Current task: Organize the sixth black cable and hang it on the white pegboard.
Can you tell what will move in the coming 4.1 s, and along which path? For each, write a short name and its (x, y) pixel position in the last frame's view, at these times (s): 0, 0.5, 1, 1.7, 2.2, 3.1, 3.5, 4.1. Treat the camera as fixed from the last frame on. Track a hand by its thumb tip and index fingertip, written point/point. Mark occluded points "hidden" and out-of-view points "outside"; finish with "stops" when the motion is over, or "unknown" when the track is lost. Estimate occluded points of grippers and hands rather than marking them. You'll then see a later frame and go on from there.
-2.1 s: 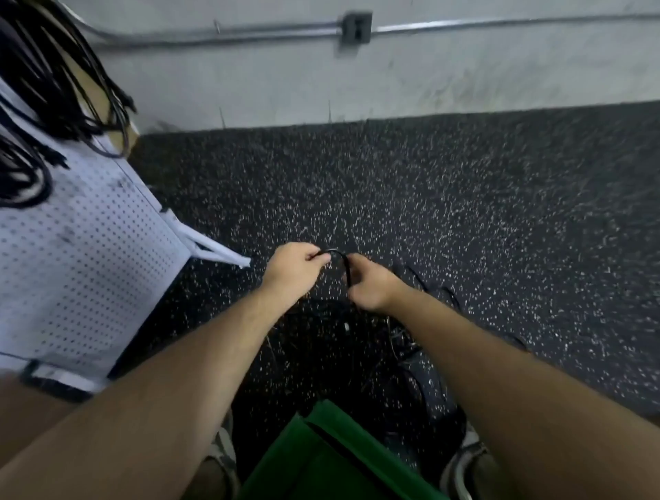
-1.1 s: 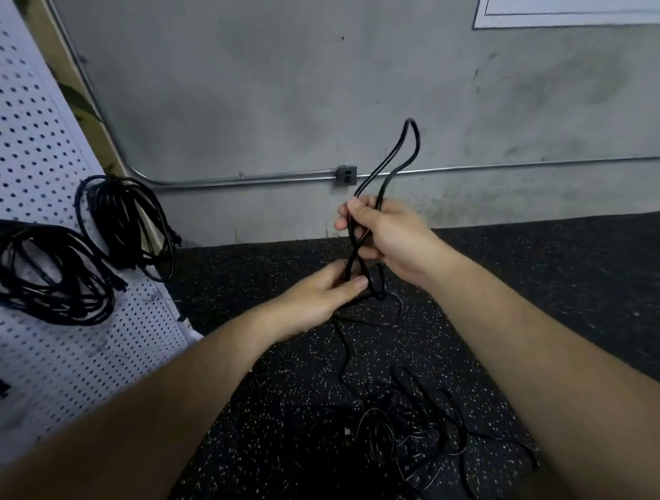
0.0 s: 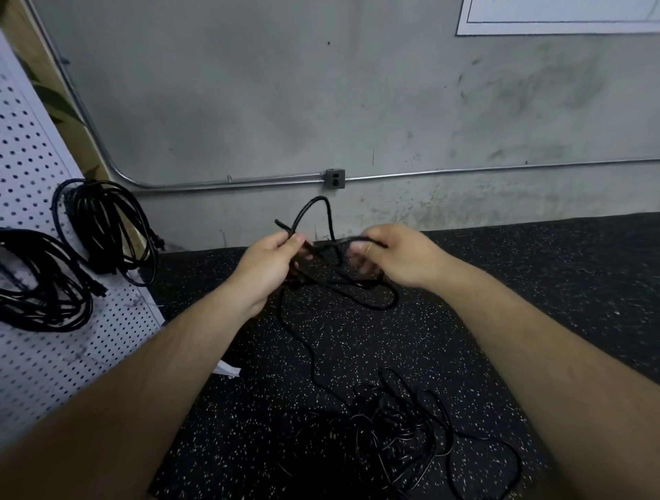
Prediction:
black power cable: (332, 247) (342, 257) (357, 278) (323, 254) (328, 231) (299, 257) (290, 249) (308, 238)
left hand: (299, 235)/(312, 242) (293, 243)/(299, 253) (336, 260)/(341, 252) (297, 218)/(305, 216) (302, 233)/(313, 224) (292, 227)/(307, 233) (266, 214)/(277, 225) (276, 230)/(288, 245)
right hand: (355, 244)/(352, 256) (398, 203)/(385, 224) (371, 200)/(359, 218) (324, 256)/(320, 238) (334, 228)/(321, 224) (284, 322)/(290, 311) (306, 283)/(303, 296) (347, 259)/(354, 268)

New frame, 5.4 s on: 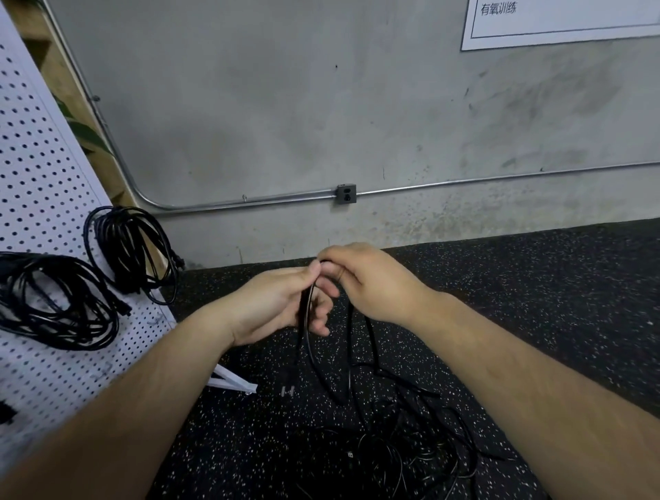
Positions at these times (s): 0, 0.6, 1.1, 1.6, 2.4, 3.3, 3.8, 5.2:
black power cable: (307, 304) (304, 250) (284, 292) (301, 304) (294, 303) (332, 272) (286, 268) (322, 226)
left hand: (327, 263)/(336, 295) (264, 213)/(270, 236) (267, 218)/(278, 241) (311, 251)/(312, 272) (295, 267)/(295, 283) (312, 231)/(289, 276) (232, 205)/(241, 234) (306, 242)/(320, 253)
right hand: (324, 265)/(320, 272) (318, 341)/(315, 348) (330, 325)/(321, 327) (327, 309)/(315, 296) (353, 295)/(350, 301) (318, 298)/(322, 294) (284, 304)/(291, 316) (289, 309)/(303, 269)

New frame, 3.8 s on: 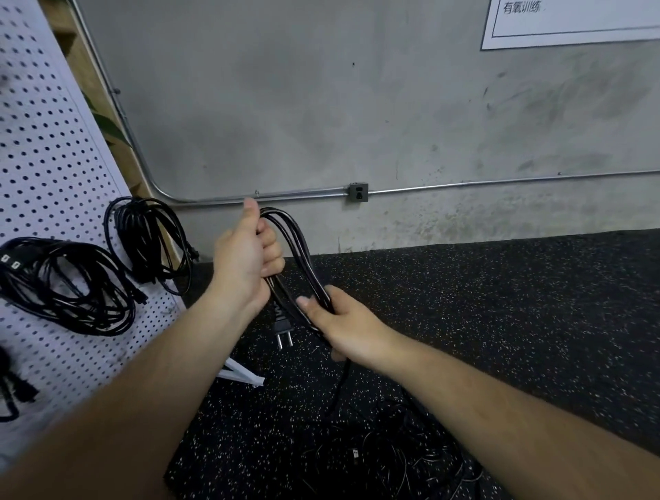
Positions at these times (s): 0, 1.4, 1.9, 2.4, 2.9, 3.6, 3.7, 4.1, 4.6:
black power cable: (301, 263) (338, 222) (248, 209) (307, 226) (301, 216) (337, 255) (336, 258) (341, 285) (349, 295)
left hand: (250, 199)/(259, 228) (322, 238)/(336, 250) (246, 210)/(257, 218) (307, 242)/(318, 250) (295, 222)/(298, 233) (325, 234)/(324, 267) (325, 237)/(322, 269) (332, 243)/(326, 292) (334, 260)/(347, 273)
right hand: (298, 298)/(304, 311) (303, 304)/(318, 264) (347, 331)/(353, 334) (318, 321)/(337, 337) (358, 292)/(365, 307) (374, 230)/(379, 207) (369, 229)/(370, 210) (371, 216)/(370, 250) (365, 210)/(367, 250)

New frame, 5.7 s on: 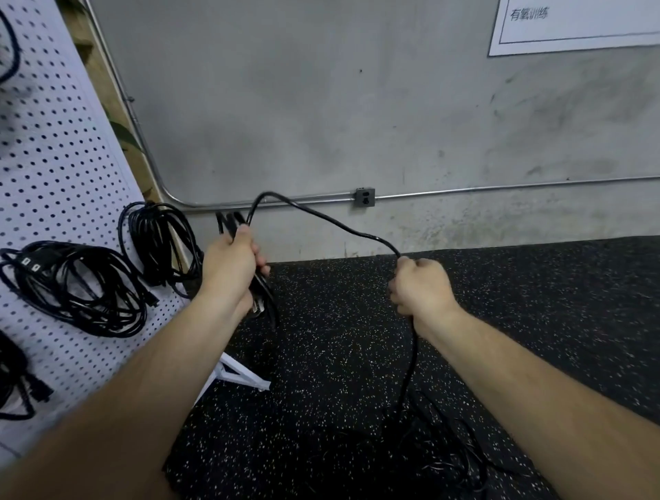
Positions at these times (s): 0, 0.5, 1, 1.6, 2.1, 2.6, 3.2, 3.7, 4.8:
black power cable: (258, 273) (290, 269) (324, 291) (290, 245) (316, 278) (344, 285) (345, 303) (364, 288) (269, 219)
left hand: (245, 225)/(254, 237) (284, 225)/(298, 236) (344, 269)/(343, 286) (281, 228)/(277, 242) (325, 240)/(320, 268) (339, 260)/(341, 279) (342, 263)/(332, 266) (347, 255)/(361, 272) (263, 202)/(272, 214)
right hand: (402, 260)/(392, 272) (327, 336)/(343, 359) (327, 284)/(346, 280) (372, 303)/(361, 313) (366, 270)/(370, 273) (384, 225)/(345, 257) (383, 238)/(366, 269) (389, 230)/(384, 261) (331, 330)/(329, 325)

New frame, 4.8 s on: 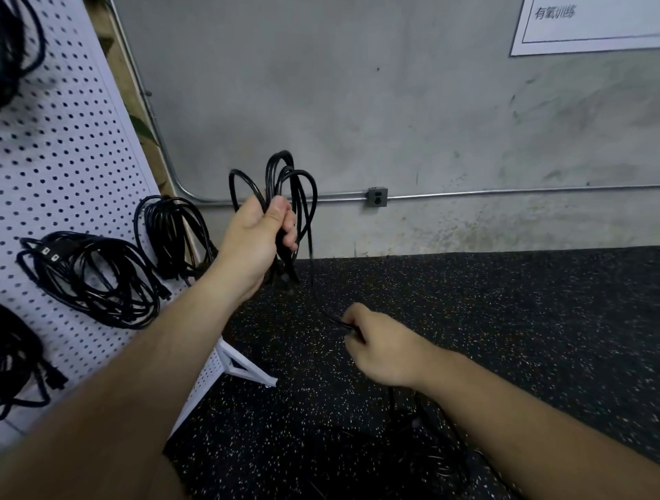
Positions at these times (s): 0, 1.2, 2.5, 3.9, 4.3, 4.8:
black power cable: (286, 216) (331, 251) (353, 252) (273, 203) (314, 205) (361, 265)
left hand: (280, 200)/(290, 212) (312, 215)/(331, 229) (359, 251)/(348, 236) (306, 238)/(291, 231) (316, 237)/(307, 241) (358, 286)/(362, 282)
right hand: (344, 331)/(342, 326) (374, 247)/(378, 256) (391, 196)/(373, 240) (358, 383)/(359, 397) (363, 331)/(362, 344) (375, 259)/(374, 263)

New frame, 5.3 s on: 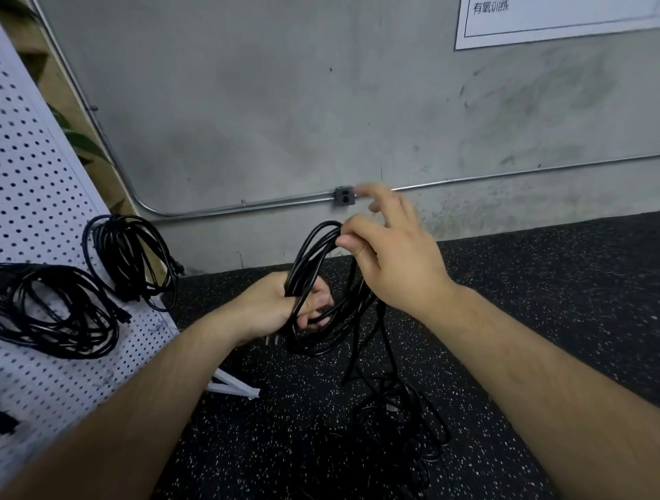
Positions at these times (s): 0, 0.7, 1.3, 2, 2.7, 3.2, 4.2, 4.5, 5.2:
black power cable: (325, 283) (322, 318) (290, 257) (225, 235) (232, 240) (287, 268) (276, 270) (285, 275) (300, 287)
left hand: (331, 293)/(329, 302) (333, 272)/(331, 292) (279, 216)/(279, 244) (213, 194)/(221, 222) (220, 206)/(233, 234) (296, 244)/(303, 268) (220, 198)/(265, 246) (216, 199)/(262, 246) (250, 218)/(297, 265)
right hand: (339, 233)/(347, 237) (329, 254)/(329, 262) (315, 294)/(319, 298) (356, 343)/(341, 299) (305, 288)/(311, 291) (293, 284)/(287, 281) (318, 275)/(309, 291) (325, 230)/(318, 227) (324, 255)/(325, 244)

